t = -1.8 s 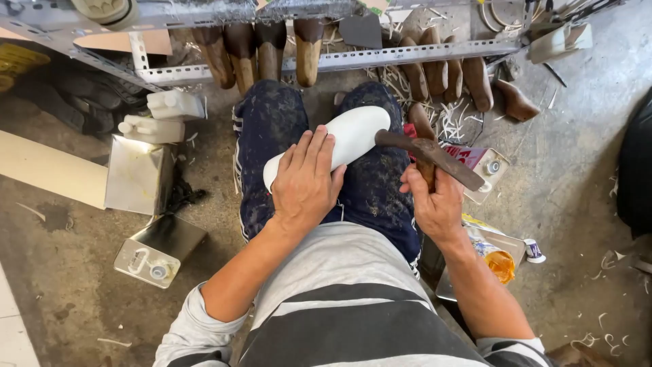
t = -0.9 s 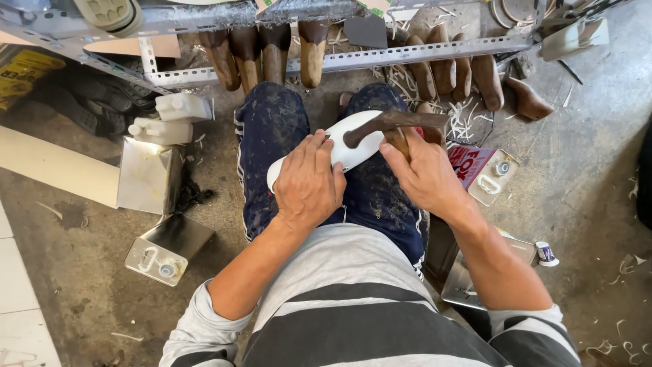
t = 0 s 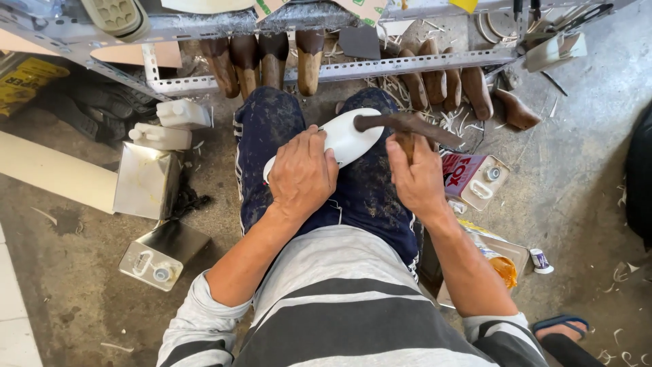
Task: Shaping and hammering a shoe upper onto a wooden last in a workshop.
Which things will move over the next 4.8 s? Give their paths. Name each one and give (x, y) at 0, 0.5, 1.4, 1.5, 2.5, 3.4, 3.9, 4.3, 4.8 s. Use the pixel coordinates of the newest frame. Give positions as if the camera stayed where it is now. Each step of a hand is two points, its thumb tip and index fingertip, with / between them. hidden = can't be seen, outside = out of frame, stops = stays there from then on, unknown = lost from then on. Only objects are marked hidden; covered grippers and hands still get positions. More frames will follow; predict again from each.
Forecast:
white shoe upper on a wooden last: (328, 145) (329, 144) (330, 144) (327, 145) (323, 148) (327, 170) (328, 165) (328, 160) (330, 148)
cobbler's hammer with wooden handle: (405, 126) (390, 134) (397, 141) (418, 140) (407, 130) (412, 80) (397, 88) (394, 144) (399, 175)
left hand: (331, 150)/(323, 135) (330, 146)/(322, 134) (332, 143)/(323, 136) (331, 144)/(322, 135) (337, 154)/(326, 136) (341, 194)/(345, 178) (341, 189)/(343, 173) (348, 180)/(341, 160) (340, 154)/(327, 136)
right hand: (388, 142)/(384, 150) (379, 147)/(382, 156) (384, 156)/(382, 161) (402, 152)/(397, 151) (400, 143)/(404, 143) (404, 113)/(420, 122) (387, 120)/(404, 119) (372, 155)/(382, 145) (383, 173)/(386, 189)

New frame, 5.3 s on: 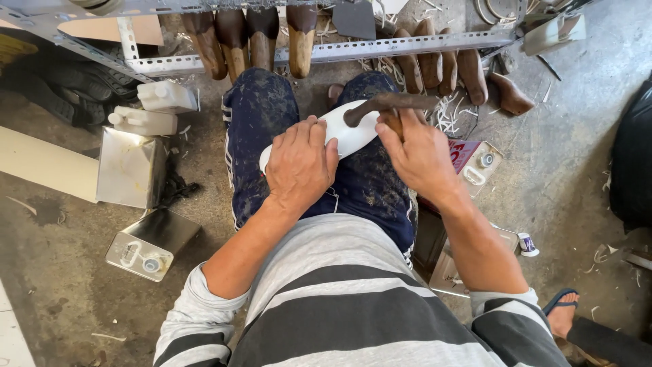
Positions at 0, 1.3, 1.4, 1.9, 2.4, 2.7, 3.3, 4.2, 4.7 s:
white shoe upper on a wooden last: (326, 137) (326, 134) (328, 133) (322, 129) (317, 126) (317, 127) (314, 127) (315, 134) (319, 143)
cobbler's hammer with wooden handle: (391, 105) (438, 161) (432, 150) (441, 126) (453, 128) (437, 126) (462, 132) (453, 125) (452, 114)
left hand: (336, 140)/(323, 123) (325, 119)/(314, 127) (331, 124)/(317, 129) (314, 95)/(302, 113) (354, 135)/(350, 103) (355, 136)/(351, 104) (376, 140)/(350, 108) (379, 133)/(351, 113) (386, 169)/(369, 127)
right hand: (377, 127)/(388, 119) (417, 168)/(409, 161) (411, 158)/(405, 151) (428, 137)/(418, 133) (437, 142)/(428, 139) (421, 134)/(412, 134) (443, 141)/(433, 137) (437, 137)/(426, 139) (438, 127)/(430, 134)

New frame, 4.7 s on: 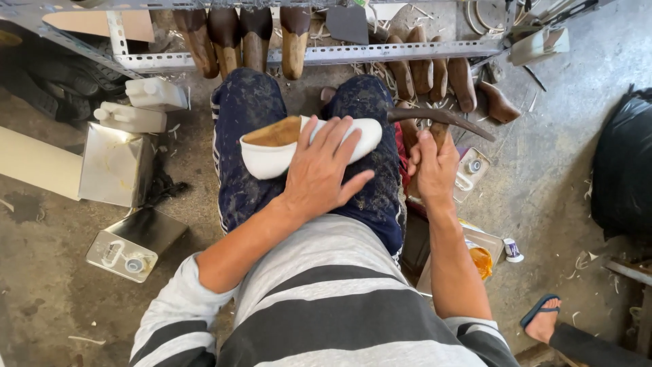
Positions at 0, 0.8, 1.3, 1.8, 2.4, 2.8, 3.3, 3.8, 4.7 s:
white shoe upper on a wooden last: (308, 145) (320, 122) (317, 127) (318, 141) (323, 128) (321, 124) stops
cobbler's hammer with wooden handle: (440, 119) (410, 119) (415, 90) (384, 88) (428, 83) (436, 98) (390, 127) (382, 122) (397, 137)
left hand: (374, 172)/(359, 129) (323, 143)/(296, 108) (324, 152)/(298, 122) (316, 157)/(305, 139) (324, 154)/(302, 123) (322, 149)/(298, 112) (322, 147)/(298, 111) (319, 129)/(289, 121) (324, 133)/(291, 130)
right hand: (427, 133)/(418, 139) (392, 128)/(394, 130) (396, 110)/(402, 115) (377, 110)/(400, 112) (417, 107)/(413, 117) (419, 114)/(415, 126) (380, 133)/(385, 114) (366, 128)/(377, 136) (390, 134)/(383, 121)

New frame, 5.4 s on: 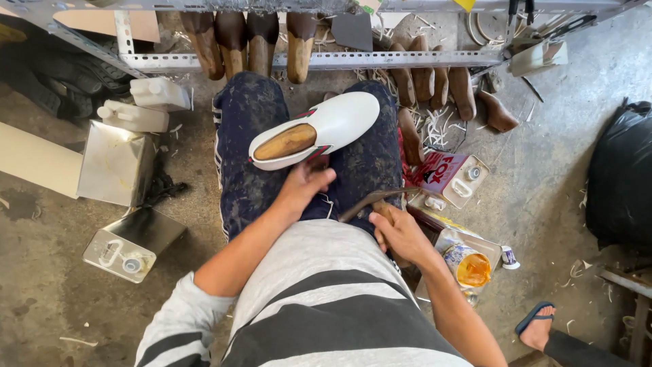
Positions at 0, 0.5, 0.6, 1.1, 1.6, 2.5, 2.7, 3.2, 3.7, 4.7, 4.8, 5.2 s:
white shoe upper on a wooden last: (315, 131) (298, 125) (304, 133) (300, 137) (306, 145) (313, 155) (306, 153) (310, 157) (309, 156) (299, 154) (298, 153) (288, 145)
cobbler's hammer with wooden handle: (380, 201) (397, 198) (404, 193) (397, 185) (393, 209) (400, 206) stops
left hand: (332, 173)/(323, 157) (257, 96)/(309, 81) (265, 103)/(318, 96) (262, 109)/(313, 103) (267, 114)/(306, 106) (272, 120)/(314, 117) (265, 120)/(319, 120) (274, 124)/(322, 126) (272, 121)/(322, 124) (261, 134)/(305, 130) (258, 134)/(303, 129) (241, 129)/(271, 115)
right hand: (374, 216)/(375, 228) (388, 207)/(388, 221) (395, 201)/(394, 214) (388, 194)/(388, 209) (388, 219)/(391, 235) (341, 191)/(325, 167) (353, 188)/(328, 170) (333, 194)/(320, 168) (330, 204)/(321, 164) (349, 188)/(323, 169) (349, 187)/(324, 169) (351, 179)/(325, 167)

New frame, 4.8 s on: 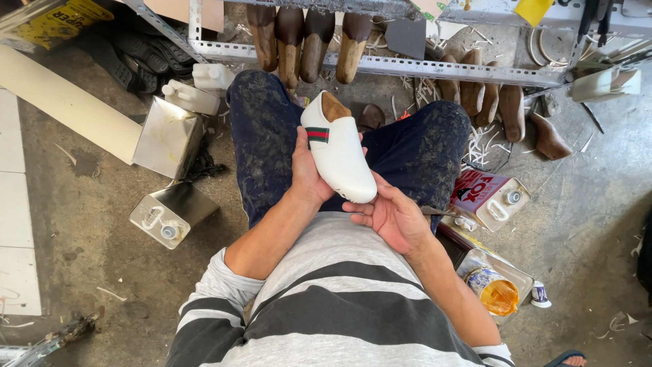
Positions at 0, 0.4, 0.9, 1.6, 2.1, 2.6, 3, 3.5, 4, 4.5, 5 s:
white shoe upper on a wooden last: (337, 148) (329, 138) (363, 145) (368, 158) (384, 155) (377, 144) (379, 143) (379, 145) stops
cobbler's hammer with wooden handle: (432, 211) (432, 211) hidden hidden (418, 216) (488, 196) (519, 164) (467, 152) (476, 155) (486, 154) (515, 148)
left hand: (302, 124)/(345, 125) (289, 116)/(318, 107) (350, 157)/(321, 107) (375, 188)/(343, 122) (396, 183)/(389, 129) (423, 171)/(405, 126) (423, 160)/(400, 106) (421, 160)/(400, 102) (423, 161)/(406, 96) stops
right hand: (382, 187)/(360, 166) (385, 180)/(360, 165) (416, 163)/(391, 168) (403, 165)/(389, 173) (401, 230)/(425, 230) (468, 201)/(456, 214) (490, 175)/(473, 190) (440, 162)/(445, 162) (443, 164)/(452, 163) (456, 161)/(452, 163) (487, 160)/(475, 155)

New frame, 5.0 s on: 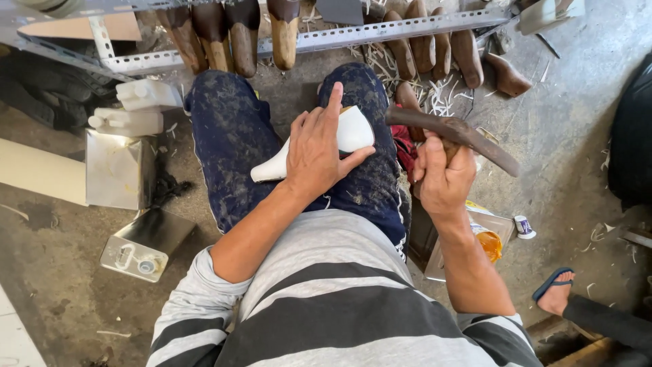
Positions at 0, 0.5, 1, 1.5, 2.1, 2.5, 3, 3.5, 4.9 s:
white shoe upper on a wooden last: (319, 145) (319, 146) (321, 149) (320, 150) (316, 148) (313, 149) (315, 146) (316, 146) (304, 139)
cobbler's hammer with wooden handle: (452, 133) (452, 125) (436, 107) (417, 103) (411, 141) (404, 141) (448, 123) (451, 119) (426, 151)
left hand: (374, 148)/(338, 89) (373, 148)/(339, 88) (377, 153)/(345, 97) (376, 153)/(344, 99) (374, 148)/(340, 91) (373, 148)/(338, 91) (374, 147)/(339, 89) (374, 146)/(341, 89) (334, 154)/(291, 99)
right hand: (434, 139)/(422, 136) (437, 130)/(424, 138) (418, 118)/(422, 155) (401, 115)/(414, 147) (391, 143)/(396, 134) (398, 141)/(403, 148) (431, 129)/(420, 156) (436, 126)/(424, 134) (385, 155)/(391, 189)

